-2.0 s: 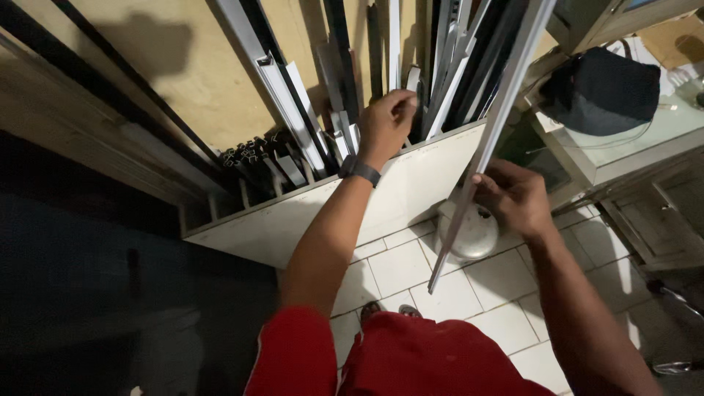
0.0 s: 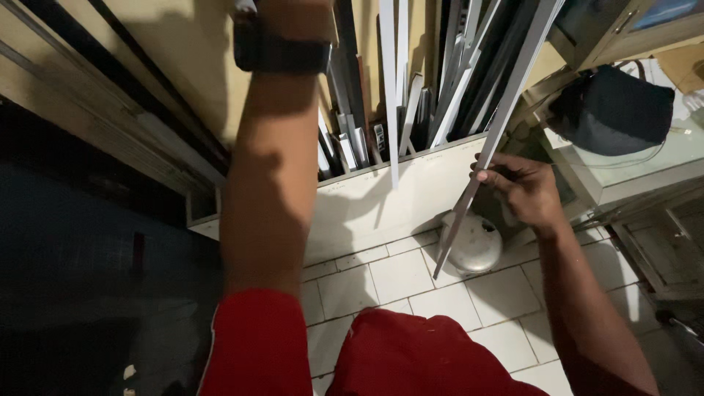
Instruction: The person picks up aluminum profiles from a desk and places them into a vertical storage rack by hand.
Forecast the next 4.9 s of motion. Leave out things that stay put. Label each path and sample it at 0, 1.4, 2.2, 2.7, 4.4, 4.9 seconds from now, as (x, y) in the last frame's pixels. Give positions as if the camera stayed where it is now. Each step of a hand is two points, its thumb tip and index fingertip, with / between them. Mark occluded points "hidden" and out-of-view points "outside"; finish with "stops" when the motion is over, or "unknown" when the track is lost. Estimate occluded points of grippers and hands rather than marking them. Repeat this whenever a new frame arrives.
long silver aluminum profile: (505, 110) (507, 45) (466, 47) (445, 66) (493, 49) (480, 32)
long white aluminum profile: (389, 72) outside outside stops
left hand: outside (395, 112)/(386, 122) (442, 123)/(435, 113) (451, 110)/(436, 89) unknown
right hand: (477, 172)/(481, 156) (473, 182)/(468, 165) (456, 190)/(455, 173) (442, 198)/(439, 180) (461, 186)/(461, 177) (454, 178)/(453, 174)

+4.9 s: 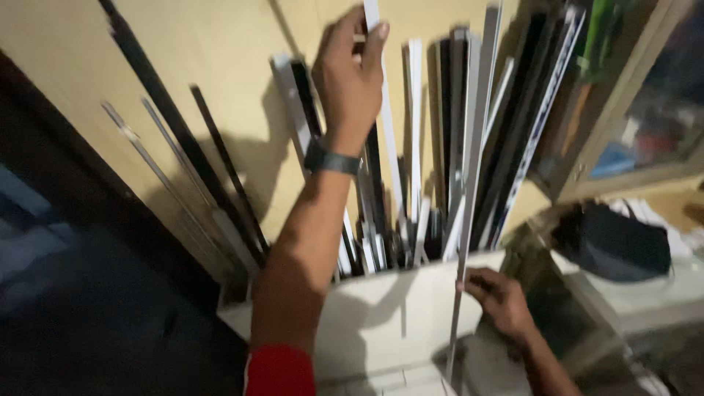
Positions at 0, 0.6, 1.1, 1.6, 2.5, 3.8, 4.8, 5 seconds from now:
long silver aluminum profile: (474, 176) (468, 171) (444, 218) (426, 200) (418, 148) (424, 121) (422, 136) (423, 148)
long white aluminum profile: (388, 121) (408, 131) (418, 146) hidden hidden hidden hidden hidden
left hand: (379, 27)/(367, 4) (412, 181)/(405, 177) (411, 238)/(406, 242) (433, 236)/(429, 226) (412, 197)/(420, 188) (415, 224)/(415, 219) (409, 225)/(407, 222) (413, 226)/(409, 217)
right hand: (462, 283)/(461, 280) (461, 278)/(463, 267) (448, 291)/(451, 282) (426, 245)/(428, 236) (422, 161)/(425, 143) (420, 206)/(420, 200) (420, 187)/(422, 181) (421, 194)/(421, 188)

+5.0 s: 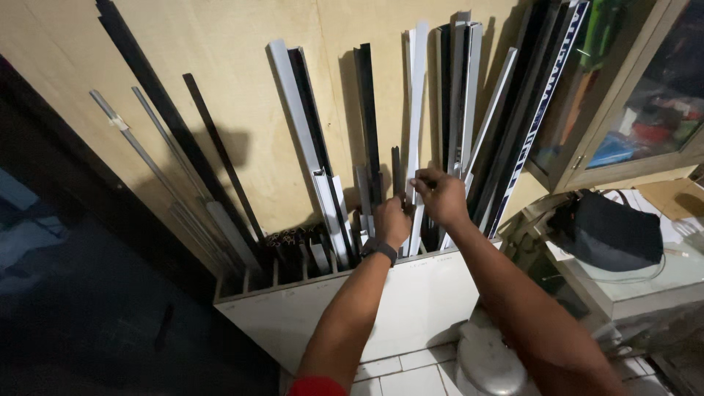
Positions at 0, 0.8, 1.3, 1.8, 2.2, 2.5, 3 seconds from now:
short white aluminum profile: (417, 229) (417, 229) (423, 210) (405, 166) (403, 184) (406, 192) hidden
left hand: (407, 212)/(403, 204) (403, 215)/(402, 208) (421, 207)/(416, 186) (405, 163)/(399, 152) (420, 193)/(401, 166) (427, 227)/(418, 196) (455, 351)/(457, 337)
right hand: (415, 180)/(415, 173) (418, 198)/(417, 190) (442, 287)/(439, 271) (509, 333)/(511, 333) (519, 353)/(522, 350) (508, 357)/(511, 351) (549, 393)/(563, 366)

